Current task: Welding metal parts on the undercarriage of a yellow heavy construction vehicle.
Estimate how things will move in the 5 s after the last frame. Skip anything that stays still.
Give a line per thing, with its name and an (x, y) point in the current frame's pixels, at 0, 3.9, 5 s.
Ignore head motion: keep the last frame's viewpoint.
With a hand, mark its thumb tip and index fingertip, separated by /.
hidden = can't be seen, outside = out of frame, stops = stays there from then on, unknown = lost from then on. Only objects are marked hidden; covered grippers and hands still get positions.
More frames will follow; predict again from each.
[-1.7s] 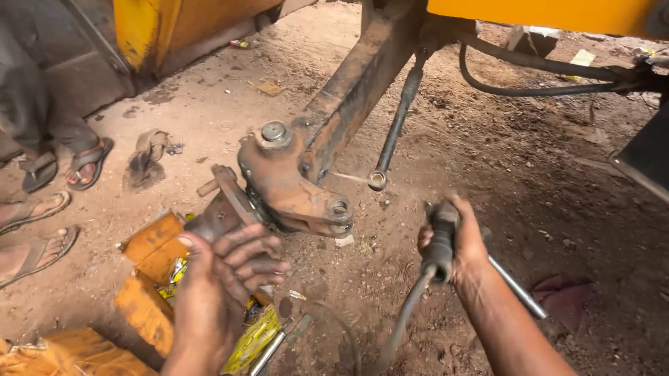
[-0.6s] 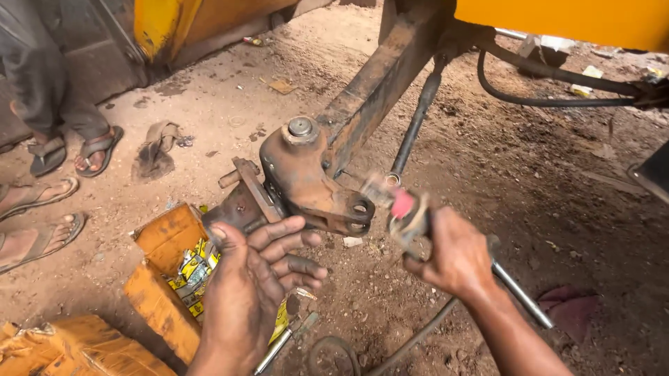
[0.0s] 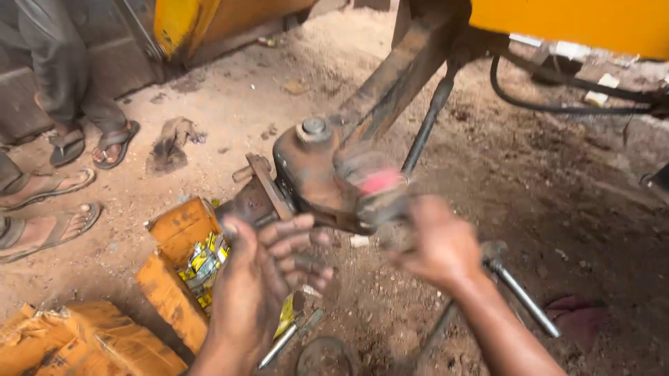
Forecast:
welding electrode holder with black handle and cable: (389, 201) (429, 338) (438, 340)
left hand: (230, 219)/(309, 220) outside/(342, 375) (370, 272)/(361, 231)
right hand: (411, 232)/(437, 197) (421, 366)/(429, 346) (432, 368)/(438, 344)

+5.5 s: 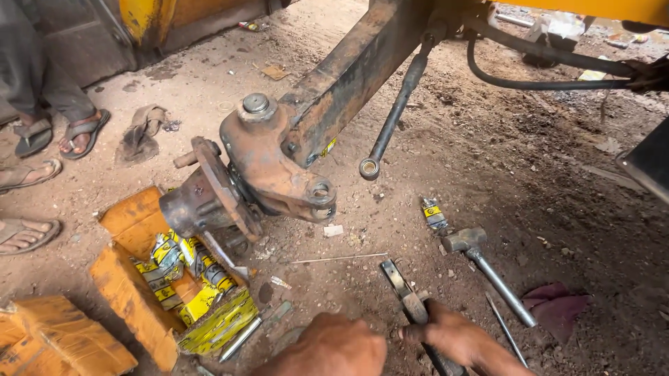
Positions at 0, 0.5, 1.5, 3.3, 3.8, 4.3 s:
welding electrode holder with black handle and cable: (416, 309) (419, 308) (411, 316) hidden (411, 301) (423, 280)
long pale welding rod: hidden hidden hidden hidden (84, 154) (75, 298)
left hand: (373, 373)/(350, 368) (324, 274)/(325, 230) (327, 364)/(328, 365) (228, 199)/(68, 131) unknown

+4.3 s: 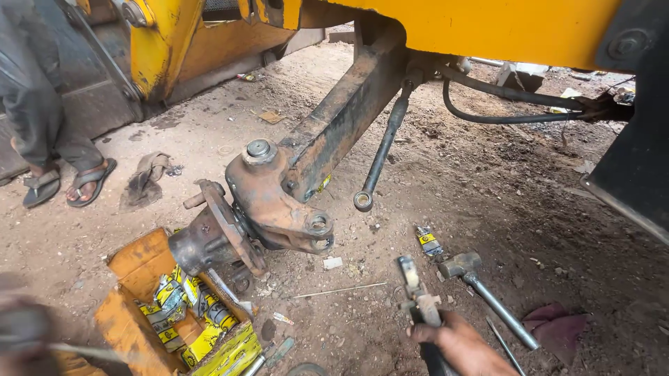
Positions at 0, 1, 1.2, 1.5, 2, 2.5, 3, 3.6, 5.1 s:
welding electrode holder with black handle and cable: (426, 313) (432, 314) (429, 317) (435, 317) (422, 318) (416, 326) (411, 332) (404, 342) (476, 297)
long pale welding rod: (84, 351) (312, 327) (313, 325) (313, 323) (325, 320) (326, 321) (172, 309) (176, 305) (442, 191)
left hand: (73, 297)/(67, 284) (285, 359)/(288, 342) (284, 358)/(286, 335) (279, 360)/(284, 329) (291, 359)/(302, 325) (292, 360)/(306, 324) (215, 309)/(206, 297) (229, 301)/(222, 291) (314, 352)/(319, 319)
right hand: (415, 336)/(425, 315) (423, 319)/(426, 324) (421, 324)/(426, 327) (430, 325)/(427, 336) (430, 342)/(414, 343) (424, 351)/(412, 340) (428, 359)/(420, 345) (424, 370)/(418, 352) (481, 285)/(479, 262)

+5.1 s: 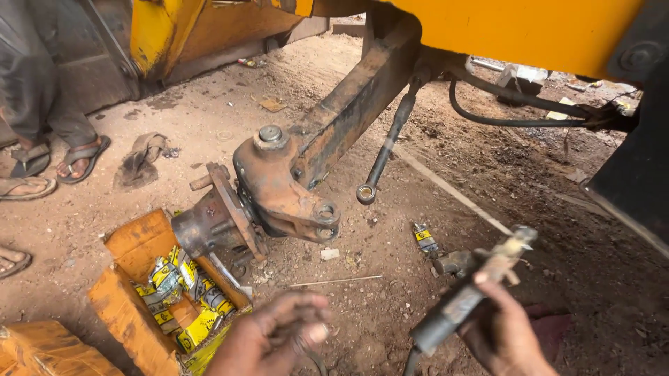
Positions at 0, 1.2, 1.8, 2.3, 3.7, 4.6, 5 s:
welding electrode holder with black handle and cable: (473, 289) (403, 281) (398, 279) (400, 280) (404, 279) (405, 272) (411, 269)
long pale welding rod: (444, 186) (369, 201) (362, 199) (365, 200) (370, 198) (372, 194) (379, 192)
left hand: (318, 334)/(323, 303) (210, 239)/(282, 237) (167, 236)/(256, 224) (236, 244)/(335, 232) (245, 244)/(335, 230) (283, 237)/(373, 219) (281, 236)/(370, 220)
right hand: (479, 277)/(475, 256) (376, 279)/(406, 262) (369, 282)/(396, 259) (368, 284)/(401, 260) (380, 273)/(406, 257) (389, 271)/(403, 256) (388, 267)/(408, 260)

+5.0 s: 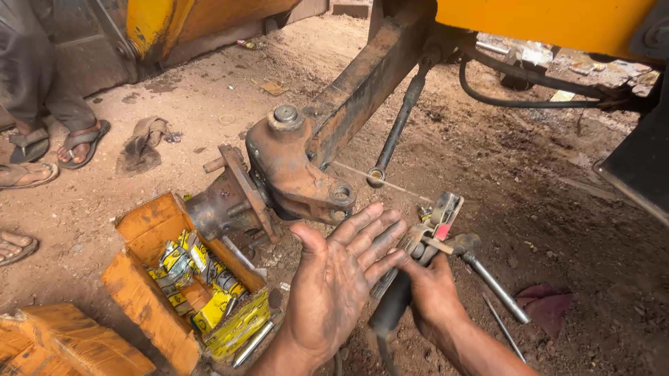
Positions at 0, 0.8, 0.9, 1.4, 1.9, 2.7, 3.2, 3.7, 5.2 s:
welding electrode holder with black handle and cable: (417, 259) (414, 273) (412, 275) (410, 271) (431, 266) (466, 359) (479, 331) (513, 280) (412, 255)
long pale welding rod: (385, 183) (380, 190) (380, 191) (382, 191) (397, 229) (414, 271) (414, 256) (421, 228) (347, 224)
left hand: (295, 227)/(381, 210) (291, 226)/(384, 203) (290, 225)/(384, 202) (292, 225)/(386, 202) (276, 224)/(377, 201) (191, 208)/(334, 189) (153, 196)/(300, 176) (153, 201)/(280, 188) (309, 145)/(386, 142)
right hand: (395, 257)/(414, 250) (406, 257)/(414, 254) (404, 261)/(412, 257) (393, 268)/(407, 252) (417, 258)/(426, 246) (489, 347)/(454, 336) (485, 327)/(475, 314) (525, 267)/(524, 260) (425, 241)/(406, 250)

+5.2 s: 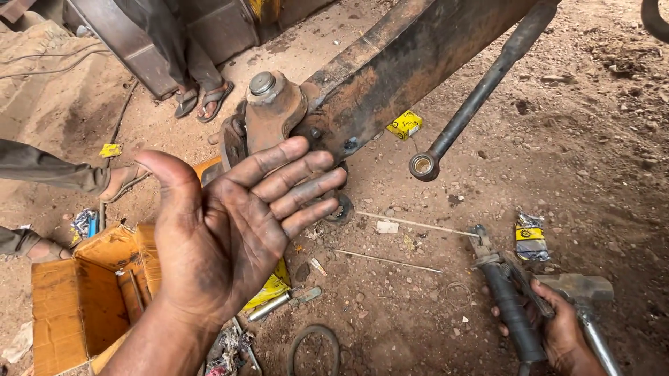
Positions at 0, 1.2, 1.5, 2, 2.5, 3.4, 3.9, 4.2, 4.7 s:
welding electrode holder with black handle and cable: (504, 292) (480, 295) (477, 293) (481, 294) (482, 293) (478, 296) (486, 288) stops
long pale welding rod: (416, 223) (408, 234) (414, 235) (414, 236) (428, 235) (425, 238) (407, 228) (405, 226) (412, 223)
left hand: (141, 156)/(306, 146) (241, 164)/(381, 168) (259, 172)/(395, 178) (278, 179)/(404, 189) (278, 181)/(406, 195) (272, 185)/(402, 197) (209, 292)/(248, 308) (230, 284)/(280, 276) (421, 348)/(398, 242)
right hand: (530, 280)/(501, 280) (507, 282)/(472, 282) (505, 283)/(470, 282) (506, 283)/(474, 282) (508, 284)/(474, 279) (510, 284)/(477, 280) (512, 281)/(479, 278) stops

